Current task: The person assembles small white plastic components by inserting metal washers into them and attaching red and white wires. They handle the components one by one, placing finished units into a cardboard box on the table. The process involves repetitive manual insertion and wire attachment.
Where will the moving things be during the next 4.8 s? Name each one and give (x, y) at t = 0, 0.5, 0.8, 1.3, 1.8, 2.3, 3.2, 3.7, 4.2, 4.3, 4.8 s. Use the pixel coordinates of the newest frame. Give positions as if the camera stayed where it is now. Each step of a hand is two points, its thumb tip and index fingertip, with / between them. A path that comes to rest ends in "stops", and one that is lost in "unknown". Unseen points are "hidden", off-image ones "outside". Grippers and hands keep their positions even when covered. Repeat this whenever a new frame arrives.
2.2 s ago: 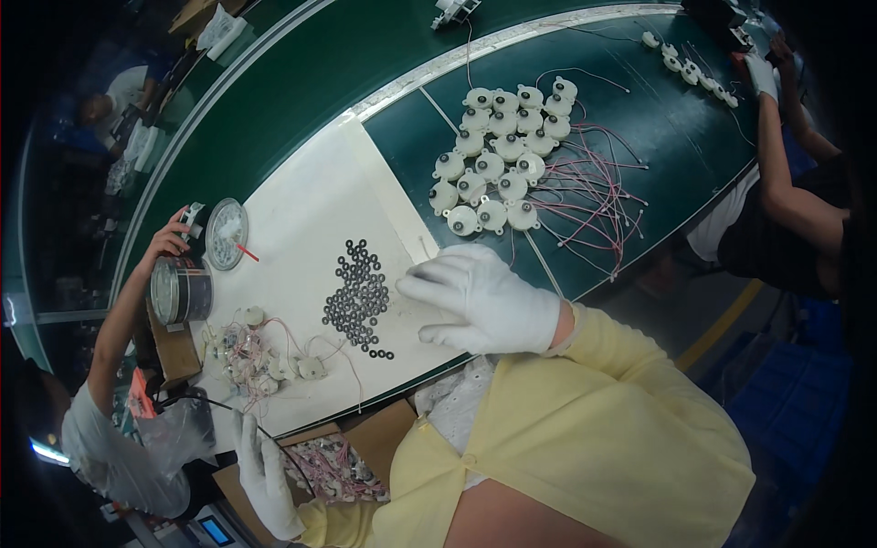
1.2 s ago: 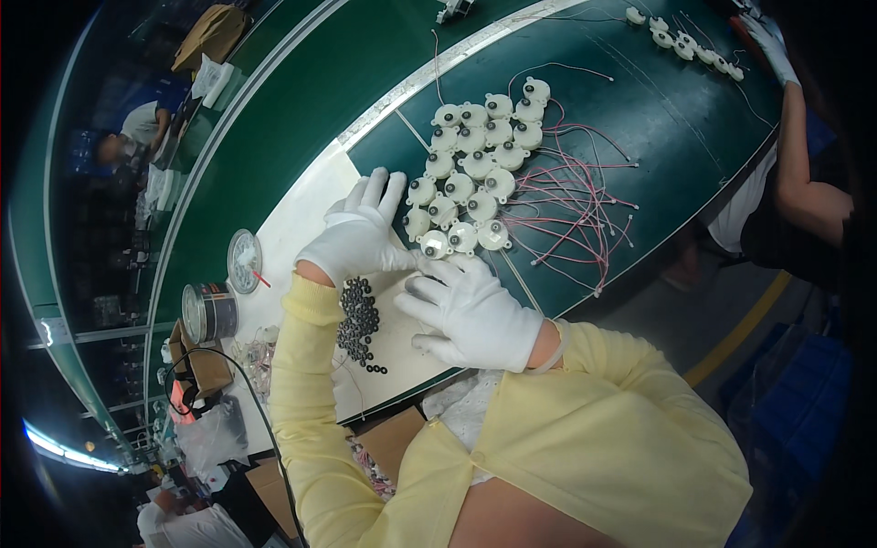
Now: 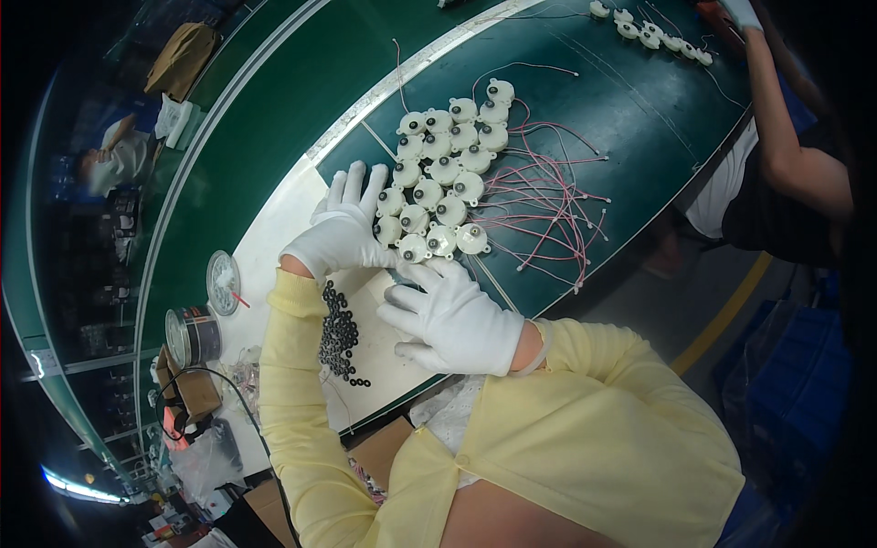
batch of white motors with washers and wires: (445, 173) (444, 174) (454, 157) (573, 68) (613, 48) stops
small white wired motor: hidden hidden hidden hidden hidden hidden (239, 347) (254, 350) (245, 353) (242, 354) (219, 360)
small white wired motor: (301, 393) (301, 393) (301, 393) (301, 393) (301, 393) (301, 393) (301, 393) (309, 378) (323, 405) (320, 421) (293, 444)
left hand: (400, 266)/(377, 168) (404, 266)/(379, 166) (424, 241)/(398, 142) (557, 130)/(515, 55) (514, 24)/(491, 15) (525, 52)/(510, 31) (296, 380)/(272, 371) (324, 372)/(302, 371) (342, 398)/(308, 397) (342, 411)/(302, 411) (298, 449)/(279, 403)
right hand: (403, 350)/(390, 311) (403, 345)/(387, 308) (422, 318)/(413, 283) (582, 171)/(574, 153) (568, 201)/(570, 185) (580, 185)/(572, 167) (254, 345)/(261, 327) (272, 346)/(271, 325) (107, 374)/(138, 362) (91, 377)/(119, 367) (181, 322)/(206, 307)

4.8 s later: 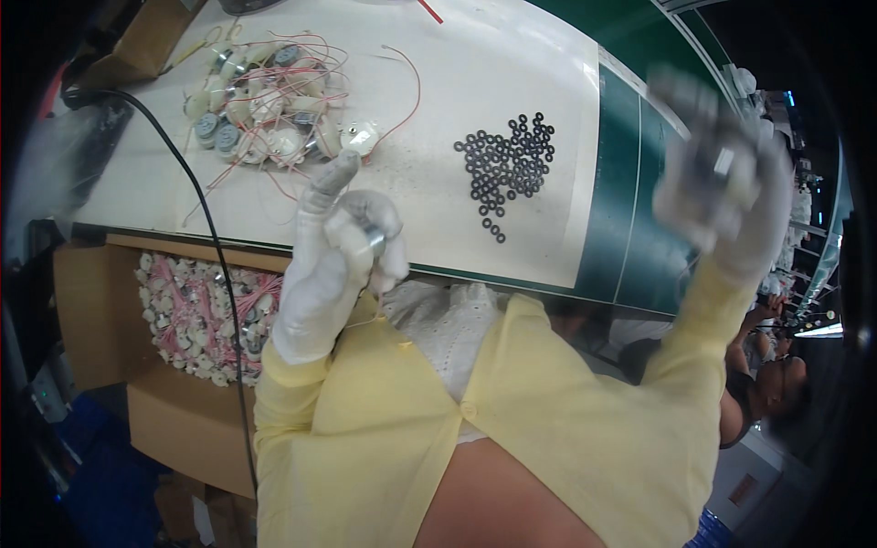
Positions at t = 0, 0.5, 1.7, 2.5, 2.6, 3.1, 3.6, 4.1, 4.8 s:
small white wired motor: (715, 164) (594, 169) (566, 157) (597, 162) (601, 163) (613, 147) (630, 146) stops
small white wired motor: (364, 236) (409, 218) (413, 220) (412, 219) (411, 219) (402, 224) (562, 233) (662, 238) (591, 173)
small white wired motor: (359, 138) (359, 138) (359, 138) (359, 138) (359, 138) (359, 138) hidden hidden (393, 163)
left hand: (362, 251)/(347, 147) (420, 208)/(418, 196) (417, 214)/(419, 196) (416, 212)/(420, 197) (416, 213)/(420, 198) (406, 214)/(408, 193) (565, 145)/(567, 96) (387, 136)/(379, 112) (391, 149)/(391, 133)
right hand: (722, 88)/(669, 69) (588, 173)/(596, 156) (557, 164)/(558, 141) (597, 156)/(592, 143) (603, 153)/(600, 140) (609, 161)/(608, 145) (554, 212)/(483, 191) (665, 240)/(647, 202) (565, 189)/(577, 151)

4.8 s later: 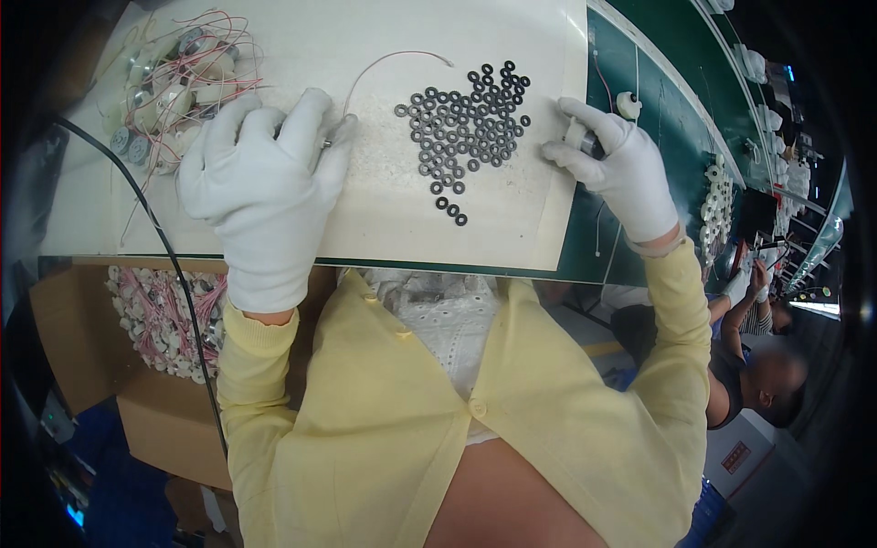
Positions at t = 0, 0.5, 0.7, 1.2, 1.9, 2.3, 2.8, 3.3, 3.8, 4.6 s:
small white wired motor: (581, 136) (559, 125) (547, 119) (547, 131) (572, 124) (572, 124) (614, 144) (638, 130) stops
small white wired motor: (323, 141) (325, 140) (325, 140) (325, 144) (323, 140) (320, 141) (309, 160) (482, 173) (584, 196) (550, 131)
small white wired motor: hidden hidden hidden hidden hidden hidden hidden (232, 160) (263, 150) (303, 139)
left hand: (326, 122)/(321, 105) (331, 123)/(322, 102) (331, 124)/(322, 103) (333, 124)/(327, 103) (336, 120)/(327, 104) (335, 122)/(327, 107) (319, 139)/(308, 90) (568, 349)/(564, 322) (252, 146)/(240, 122) (312, 144)/(305, 97)
right hand: (549, 153)/(563, 108) (555, 138)/(545, 102) (543, 133)/(536, 99) (552, 151)/(543, 118) (600, 139)/(602, 133) (570, 136)/(591, 109) (618, 142)/(630, 134) (660, 223)/(569, 129) (571, 173)/(568, 174) (547, 136)/(539, 105)

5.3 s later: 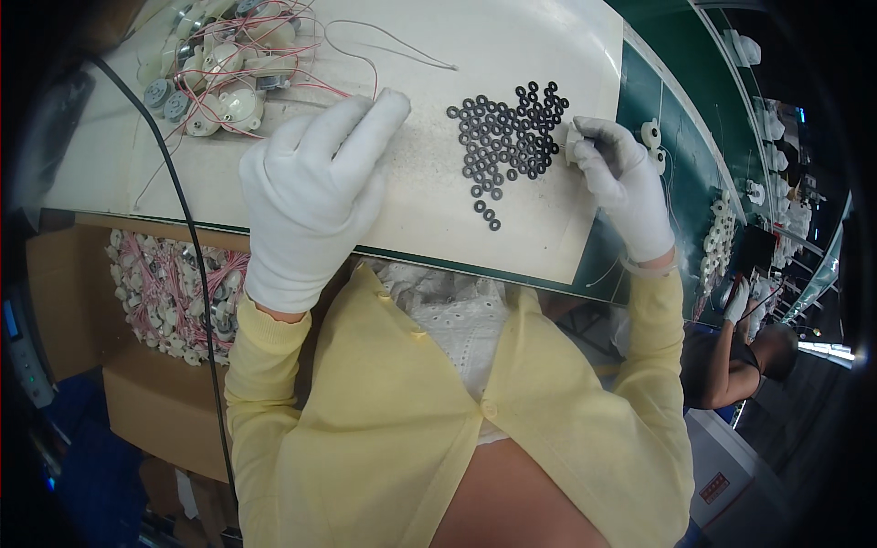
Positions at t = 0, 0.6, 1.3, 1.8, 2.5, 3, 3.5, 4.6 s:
small white wired motor: (578, 142) (579, 166) (621, 190) (648, 191) (667, 191) stops
small white wired motor: hidden hidden (384, 140) (365, 151) (467, 259) (376, 171) (378, 178) (409, 101)
white plastic housing assembly: hidden hidden hidden (719, 99) (719, 99) (667, 56) (650, 32) (574, 442)
left hand: (371, 144)/(395, 101) (366, 155)/(399, 91) (392, 147)/(398, 88) (374, 142)/(365, 80) (494, 239)/(474, 118) (399, 165)/(394, 110) (396, 171)/(392, 121) (471, 312)/(441, 179)
right hand: (577, 144)/(570, 128) (577, 170)/(577, 146) (630, 232)/(621, 211) (634, 196)/(646, 183) (434, 267)/(477, 176) (666, 73)/(684, 43) (660, 26)/(655, 22) (579, 303)/(535, 200)

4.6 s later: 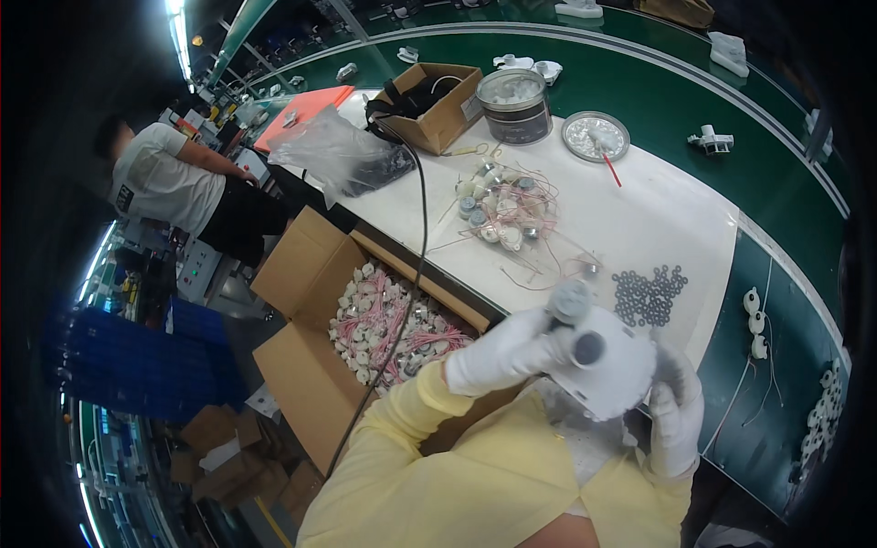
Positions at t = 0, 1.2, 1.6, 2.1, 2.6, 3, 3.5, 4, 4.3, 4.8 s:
white plastic housing assembly: (600, 356) (291, 228) (315, 109) (287, 123) stops
left hand: (581, 347)/(591, 300) (267, 224)/(288, 217) (294, 114)/(310, 118) (364, 193)/(352, 173) (430, 302)/(434, 287) (362, 338)/(365, 218) (515, 547)/(509, 460) (287, 325)/(184, 194) (404, 310)/(299, 200) (550, 222)/(551, 194)
right hand: (650, 383)/(644, 331) (644, 380)/(630, 366) (653, 375)/(643, 366) (650, 379)/(640, 370) (641, 393)/(654, 361) (683, 471)/(703, 425) unknown

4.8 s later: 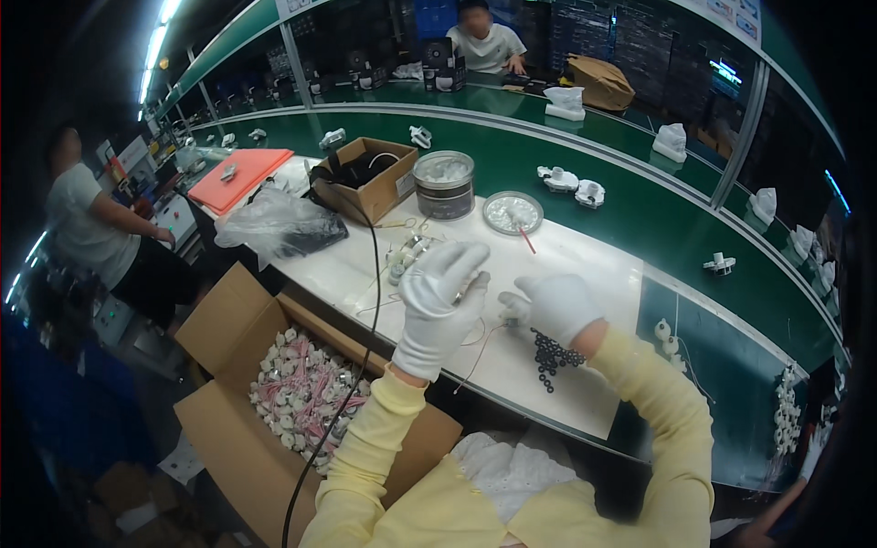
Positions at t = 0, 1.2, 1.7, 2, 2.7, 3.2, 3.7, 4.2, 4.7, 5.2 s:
small white wired motor: (513, 315) (644, 424) (664, 444) (660, 387) (617, 365) (637, 356) (641, 344) (625, 325) (607, 321) (603, 322)
small white wired motor: hidden hidden hidden hidden hidden (451, 326) (456, 346) (454, 349) stops
left hand: (482, 278)/(485, 253) (475, 293)/(469, 262) (441, 251)/(430, 232) (473, 267)/(468, 246) (481, 307)/(481, 296) (471, 341)/(480, 315) (464, 346)/(466, 331) stops
right hand: (510, 295)/(524, 298) (639, 428)/(607, 422) (649, 421)/(633, 448) (636, 390)/(650, 399) (611, 366)/(638, 359) (640, 345)/(630, 352) (647, 330)/(635, 334) (625, 323)/(621, 319) (609, 328)/(606, 316) (602, 327)/(608, 325)

